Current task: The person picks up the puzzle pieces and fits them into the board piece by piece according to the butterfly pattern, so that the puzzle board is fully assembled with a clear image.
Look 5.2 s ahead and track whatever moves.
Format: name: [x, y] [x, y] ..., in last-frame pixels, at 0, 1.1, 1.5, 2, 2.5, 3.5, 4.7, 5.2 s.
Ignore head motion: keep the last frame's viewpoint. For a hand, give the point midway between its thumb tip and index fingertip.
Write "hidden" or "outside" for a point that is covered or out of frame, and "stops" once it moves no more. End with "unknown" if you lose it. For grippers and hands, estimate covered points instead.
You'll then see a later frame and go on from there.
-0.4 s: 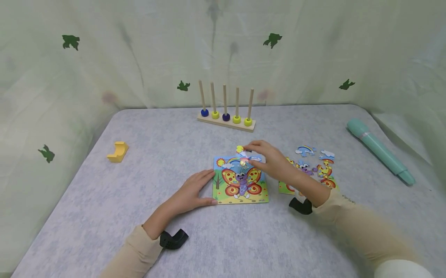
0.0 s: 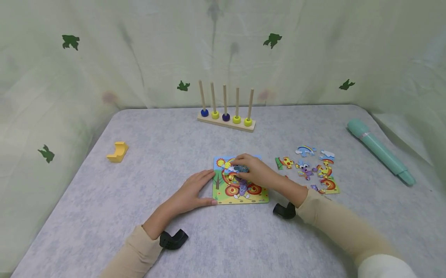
rainbow puzzle piece: [305, 151] [305, 151] [305, 151] [305, 151] [305, 151] [298, 142] [236, 164] [236, 164]
right hand: [226, 169] [220, 164] [253, 145] [297, 136] [301, 147] [294, 144] [233, 164] [233, 166]

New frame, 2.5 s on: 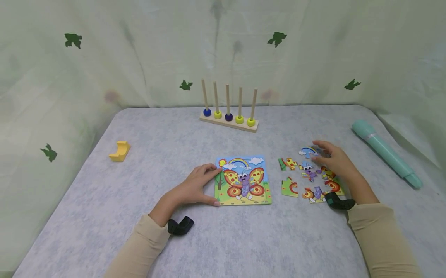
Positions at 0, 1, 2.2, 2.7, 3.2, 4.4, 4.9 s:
rainbow puzzle piece: [308, 152] [302, 143] [239, 164] stops
right hand: [305, 148] [298, 144] [236, 165] [236, 167] [249, 159] [330, 157] [330, 159]

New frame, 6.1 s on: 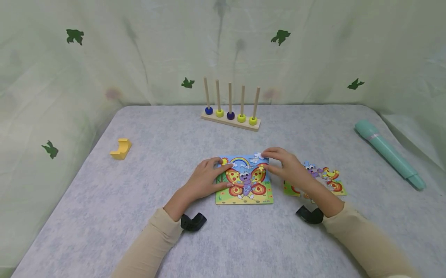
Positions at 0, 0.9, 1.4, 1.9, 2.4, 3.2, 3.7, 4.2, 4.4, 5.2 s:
tree and wing puzzle piece: [291, 163] [291, 163] [291, 163] [291, 163] [291, 163] [291, 163] [291, 164] [281, 159] [265, 162] [231, 179]
left hand: [226, 174] [241, 175] [241, 177] [214, 183] stops
right hand: [256, 161] [250, 166] [246, 169] [245, 170] [258, 157] [285, 160] [284, 166] [276, 162] [260, 166] [226, 179]

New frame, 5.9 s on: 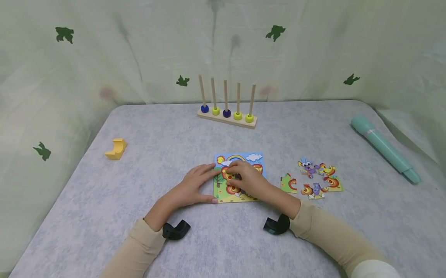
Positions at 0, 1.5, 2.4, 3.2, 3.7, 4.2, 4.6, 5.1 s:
butterfly face puzzle piece: [308, 168] [308, 168] [308, 168] [303, 164] [305, 162] [282, 161] [249, 174] [243, 174]
right hand: [220, 178] [295, 157] [298, 165] [292, 163] [291, 162] [274, 157] [242, 168] [234, 170]

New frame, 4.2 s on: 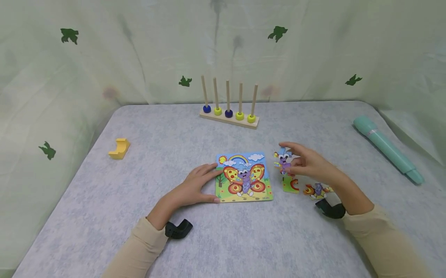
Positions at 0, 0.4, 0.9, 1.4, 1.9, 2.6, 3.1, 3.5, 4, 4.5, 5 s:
butterfly face puzzle piece: [284, 161] [251, 173] [245, 174] stops
right hand: [276, 157] [244, 168] [236, 170] [235, 173] [235, 172] [235, 173] [236, 173] [240, 168] [291, 153] [315, 161] [316, 170]

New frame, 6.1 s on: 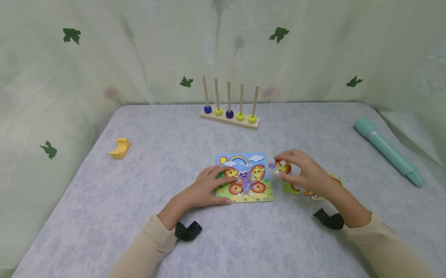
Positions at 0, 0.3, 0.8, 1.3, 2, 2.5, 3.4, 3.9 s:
yellow wing puzzle piece: [281, 167] [261, 174] [258, 175] stops
left hand: [228, 190] [228, 189] [230, 189] [240, 187] [234, 187] [215, 185] unknown
right hand: [271, 169] [251, 175] [244, 176] [244, 176] [248, 176] [248, 175] [282, 177] [282, 185]

